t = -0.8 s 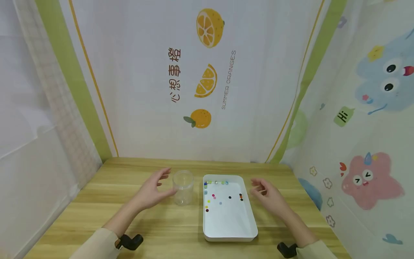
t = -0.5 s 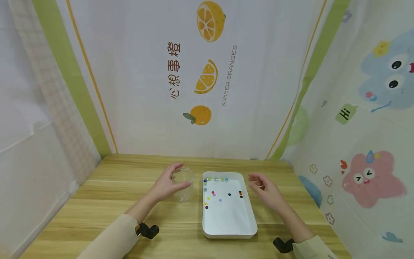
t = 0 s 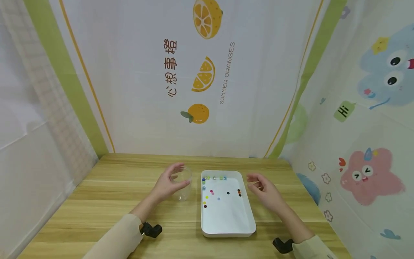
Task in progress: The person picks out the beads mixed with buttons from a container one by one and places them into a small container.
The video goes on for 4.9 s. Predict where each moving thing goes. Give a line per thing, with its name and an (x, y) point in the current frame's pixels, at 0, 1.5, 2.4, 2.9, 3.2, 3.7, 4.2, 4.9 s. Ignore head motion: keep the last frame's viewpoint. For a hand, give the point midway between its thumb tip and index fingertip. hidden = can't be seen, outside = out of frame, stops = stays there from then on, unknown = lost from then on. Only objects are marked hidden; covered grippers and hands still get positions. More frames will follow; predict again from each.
right hand: (244, 180) (232, 163) (223, 174) (223, 177) (223, 178) (222, 179) (219, 179) (214, 180)

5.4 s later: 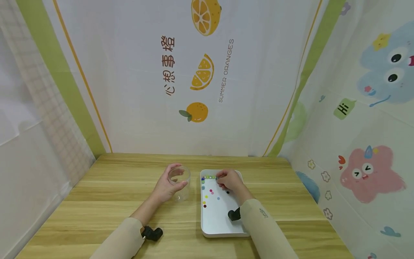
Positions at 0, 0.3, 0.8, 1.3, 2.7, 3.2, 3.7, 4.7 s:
light blue translucent bead: (217, 178) (217, 177) (216, 178) (215, 177) (219, 169) (220, 167) (218, 166) (211, 163)
right hand: (213, 180) (213, 180) (213, 180) (212, 179) (215, 170) (215, 168) (215, 167) (207, 165)

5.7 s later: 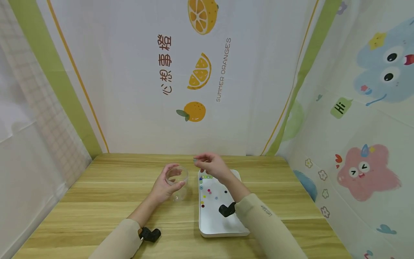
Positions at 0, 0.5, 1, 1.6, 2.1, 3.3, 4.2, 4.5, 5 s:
light blue translucent bead: (195, 160) (188, 162) (182, 165) (177, 169) hidden hidden hidden hidden hidden
right hand: (191, 162) (183, 164) (178, 167) (174, 169) (176, 165) (199, 158) (210, 166) (207, 172) (203, 182)

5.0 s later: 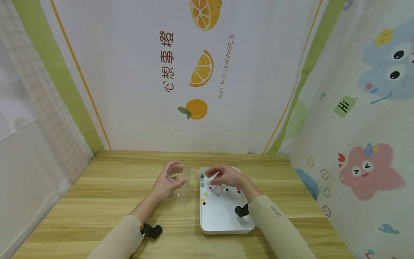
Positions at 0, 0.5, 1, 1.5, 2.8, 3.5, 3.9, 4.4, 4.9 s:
light blue translucent bead: (202, 185) (202, 185) (202, 185) (202, 185) (202, 185) (203, 183) (205, 180) (209, 176) (214, 170)
right hand: (205, 180) (202, 182) (201, 184) (200, 186) (199, 187) (200, 186) (202, 183) (206, 179) (210, 172)

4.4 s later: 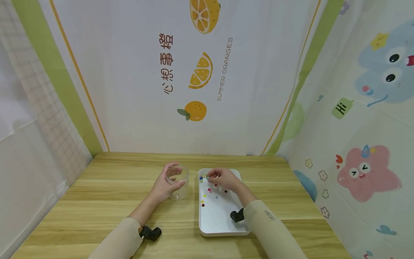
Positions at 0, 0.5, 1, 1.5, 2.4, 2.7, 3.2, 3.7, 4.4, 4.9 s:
light blue translucent bead: (208, 177) (213, 171) (214, 167) (212, 164) (207, 158) (204, 157) (196, 157) (188, 160) (180, 163) (178, 165)
right hand: (204, 180) (208, 173) (210, 169) (209, 166) (203, 160) (200, 160) (193, 159) (185, 162) (177, 165) (175, 166)

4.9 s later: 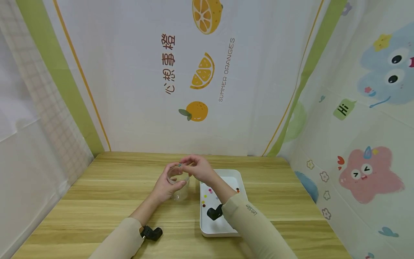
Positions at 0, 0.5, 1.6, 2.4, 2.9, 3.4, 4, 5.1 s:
right hand: (176, 166) (180, 163) (198, 162) (218, 161) (226, 161) (223, 161) (215, 167) (209, 178)

